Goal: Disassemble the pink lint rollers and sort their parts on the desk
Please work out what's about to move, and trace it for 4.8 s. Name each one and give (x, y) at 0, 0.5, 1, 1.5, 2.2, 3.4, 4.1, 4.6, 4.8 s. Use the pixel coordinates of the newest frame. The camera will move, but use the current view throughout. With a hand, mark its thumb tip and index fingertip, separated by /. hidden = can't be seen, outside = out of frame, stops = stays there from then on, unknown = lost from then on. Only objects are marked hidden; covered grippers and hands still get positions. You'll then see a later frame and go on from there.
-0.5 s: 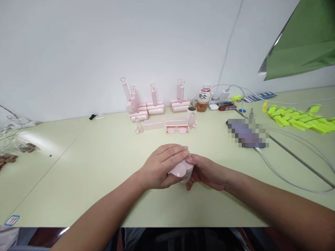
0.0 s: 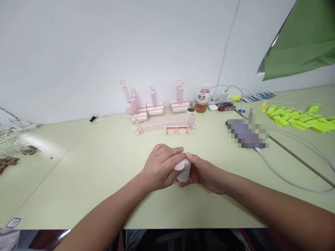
white lint roll: (184, 172) (189, 164) (190, 162) (189, 162) (186, 161) (182, 164) (178, 155) (191, 141) (194, 142)
pink roller frame: (179, 165) (176, 174) hidden hidden (175, 165) (170, 165) (170, 160) (181, 144) (184, 145)
clear pink roller handle: (139, 127) (139, 127) (139, 127) (139, 127) (139, 127) (139, 127) (137, 127) (149, 127) (172, 148)
left hand: (181, 166)/(189, 156) (179, 171)/(195, 157) (178, 172)/(189, 155) (176, 171)/(190, 153) (186, 174)/(187, 154) (185, 179)/(178, 161) (142, 129)/(134, 125) (153, 129)/(151, 128) (174, 153)/(176, 148)
right hand: (185, 152)/(175, 167) (177, 168)/(180, 167) (181, 165)/(183, 163) (181, 166)/(183, 164) (178, 166)/(180, 160) (176, 167)/(178, 164) (182, 165)/(179, 157) (186, 153)/(184, 143) (189, 153)/(183, 142)

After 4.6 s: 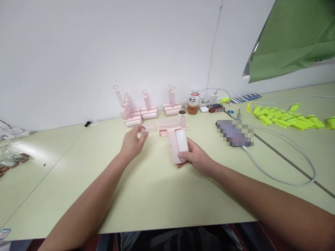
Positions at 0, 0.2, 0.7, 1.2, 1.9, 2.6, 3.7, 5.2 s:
white lint roll: (182, 142) (184, 143) (185, 149) (183, 150) (179, 152) (176, 156) hidden (215, 157)
pink roller frame: (174, 146) (176, 146) (176, 154) (175, 155) (172, 156) (169, 160) (182, 173) (203, 154)
clear pink roller handle: (142, 130) (161, 150) (167, 160) (165, 159) (164, 157) (161, 161) (177, 141) hidden
pink heart-loop handle cap: (130, 135) (130, 135) (130, 135) (130, 135) (130, 135) (130, 135) hidden (176, 171)
left hand: (146, 132)/(145, 131) (165, 154)/(167, 149) (166, 163)/(168, 162) (165, 161)/(171, 159) (166, 162)/(167, 158) (166, 164)/(165, 165) (133, 138)/(134, 137) (179, 172)/(169, 180)
right hand: (177, 154)/(176, 145) (179, 153)/(175, 144) (180, 162)/(176, 151) (178, 163)/(175, 150) (175, 163)/(173, 152) (172, 168)/(173, 158) (177, 156)/(190, 157) (181, 170)/(186, 174)

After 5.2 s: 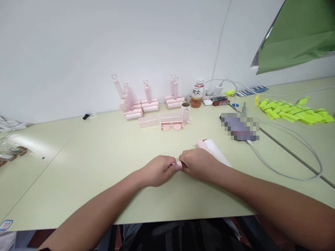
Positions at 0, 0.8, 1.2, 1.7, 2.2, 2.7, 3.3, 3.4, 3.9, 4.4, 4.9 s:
white lint roll: (218, 151) (217, 150) (207, 155) (191, 162) (181, 158) (172, 140) (169, 143) (169, 143) (165, 147) hidden hidden
pink roller frame: (206, 149) (206, 145) (210, 146) (185, 158) (184, 149) (179, 136) (175, 136) (176, 136) (173, 143) (164, 143) (152, 105)
clear pink roller handle: hidden (185, 160) (178, 150) (192, 140) (200, 137) (199, 132) (197, 133) (197, 133) (189, 135) (181, 138) (152, 93)
pink heart-loop handle cap: (178, 165) (181, 159) (169, 147) (195, 123) (221, 118) (230, 124) (225, 126) (225, 126) (211, 127) (202, 134) (152, 81)
translucent roller cover: (149, 123) (149, 123) (149, 123) (151, 122) (144, 119) (159, 140) (162, 142) (162, 142) (163, 148) (158, 148) (152, 109)
left hand: (181, 167)/(171, 174) (181, 158)/(175, 167) (168, 144)/(166, 150) (148, 130)/(148, 121) (147, 125)/(142, 117) (162, 143)/(160, 131) (165, 149)/(160, 134) (166, 150)/(160, 135) (166, 145)/(169, 141) (149, 132)/(168, 144) (160, 136)/(168, 146)
right hand: (183, 164)/(188, 168) (182, 160)/(190, 165) (182, 155)/(175, 148) (187, 140)/(189, 134) (200, 127)/(200, 127) (208, 124)/(208, 128) (205, 127)/(204, 128) (204, 128)/(203, 129) (194, 130)/(188, 133) (181, 143)/(179, 136) (152, 92)/(155, 91)

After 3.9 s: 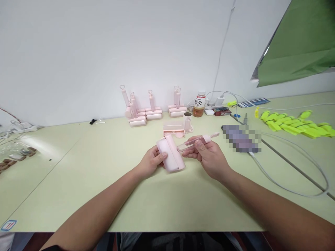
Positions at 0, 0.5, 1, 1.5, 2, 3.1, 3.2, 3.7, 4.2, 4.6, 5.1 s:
pink roller frame: (175, 151) (165, 151) (155, 114) (153, 118) stops
clear pink roller handle: (190, 144) (183, 146) (157, 103) (153, 108) stops
pink heart-loop handle cap: (210, 137) (203, 144) (158, 92) (152, 98) stops
translucent roller cover: (165, 155) (160, 156) (156, 118) (153, 122) stops
white lint roll: (187, 121) (187, 121) hidden hidden hidden (162, 116) (151, 139) (154, 144) (155, 145) (158, 146) (170, 155)
pink round end cap: (168, 135) (168, 135) (168, 135) (168, 135) (168, 135) (168, 135) (168, 137) (170, 144) (172, 152) (169, 150) (182, 152)
left hand: (169, 152)/(171, 149) (153, 139)/(170, 151) (163, 143)/(170, 153) (170, 152)/(172, 157) (172, 154)/(173, 159) (155, 138)/(169, 147) (150, 136)/(163, 141) (157, 140)/(156, 144) (160, 142)/(157, 145) (162, 146)/(160, 147) (174, 164)/(172, 153)
right hand: (196, 139)/(189, 142) (182, 152)/(181, 145) (156, 102)/(159, 100) (153, 106)/(156, 107) (158, 103)/(161, 99) (166, 119)/(160, 114) (157, 148)/(150, 145) (164, 153)/(166, 142) (174, 162)/(170, 154) (172, 153)/(166, 149) (180, 151)/(183, 154)

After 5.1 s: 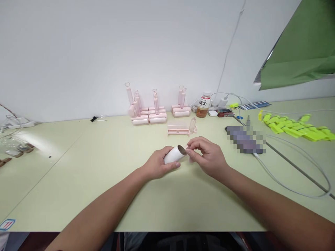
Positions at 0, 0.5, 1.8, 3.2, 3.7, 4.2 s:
white lint roll: (174, 155) (166, 146) (165, 145) (172, 152) (169, 149) (163, 143)
pink round end cap: (189, 151) (181, 178) (175, 159) (180, 148) (177, 146) (150, 139)
pink round end cap: (182, 135) (182, 135) (182, 135) (182, 135) (182, 135) (186, 151)
left hand: (180, 164)/(178, 152) (172, 149)/(167, 145) (171, 149)/(167, 145) (177, 160)/(176, 150) (175, 156)/(173, 147) (165, 144)/(154, 133)
right hand: (187, 150)/(190, 154) (179, 174)/(180, 167) (176, 162)/(175, 162) (181, 155)/(179, 145) (185, 153)/(184, 137) (187, 154)/(181, 148)

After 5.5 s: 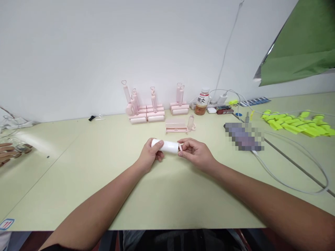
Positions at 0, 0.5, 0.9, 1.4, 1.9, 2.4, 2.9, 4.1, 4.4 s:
white lint roll: (165, 146) (170, 150) (170, 150) (169, 153) (166, 149) (151, 140) (164, 150) (170, 156) (170, 158)
pink roller frame: (176, 130) (176, 130) (176, 130) (176, 130) (176, 130) (181, 158) (181, 162) (178, 170) (180, 170)
left hand: (164, 140)/(160, 143) (174, 155)/(168, 152) (176, 157)/(170, 152) (174, 161)/(170, 138) (171, 156)/(168, 138) (153, 137)/(150, 129) (169, 146)/(165, 138) (175, 154)/(171, 143) (176, 154)/(173, 145)
right hand: (179, 154)/(184, 153) (181, 150)/(184, 147) (182, 149)/(185, 133) (176, 160)/(170, 142) (182, 142)/(184, 130) (182, 143)/(179, 144) (180, 145)/(178, 146) (178, 150)/(181, 155) (180, 150)/(184, 156)

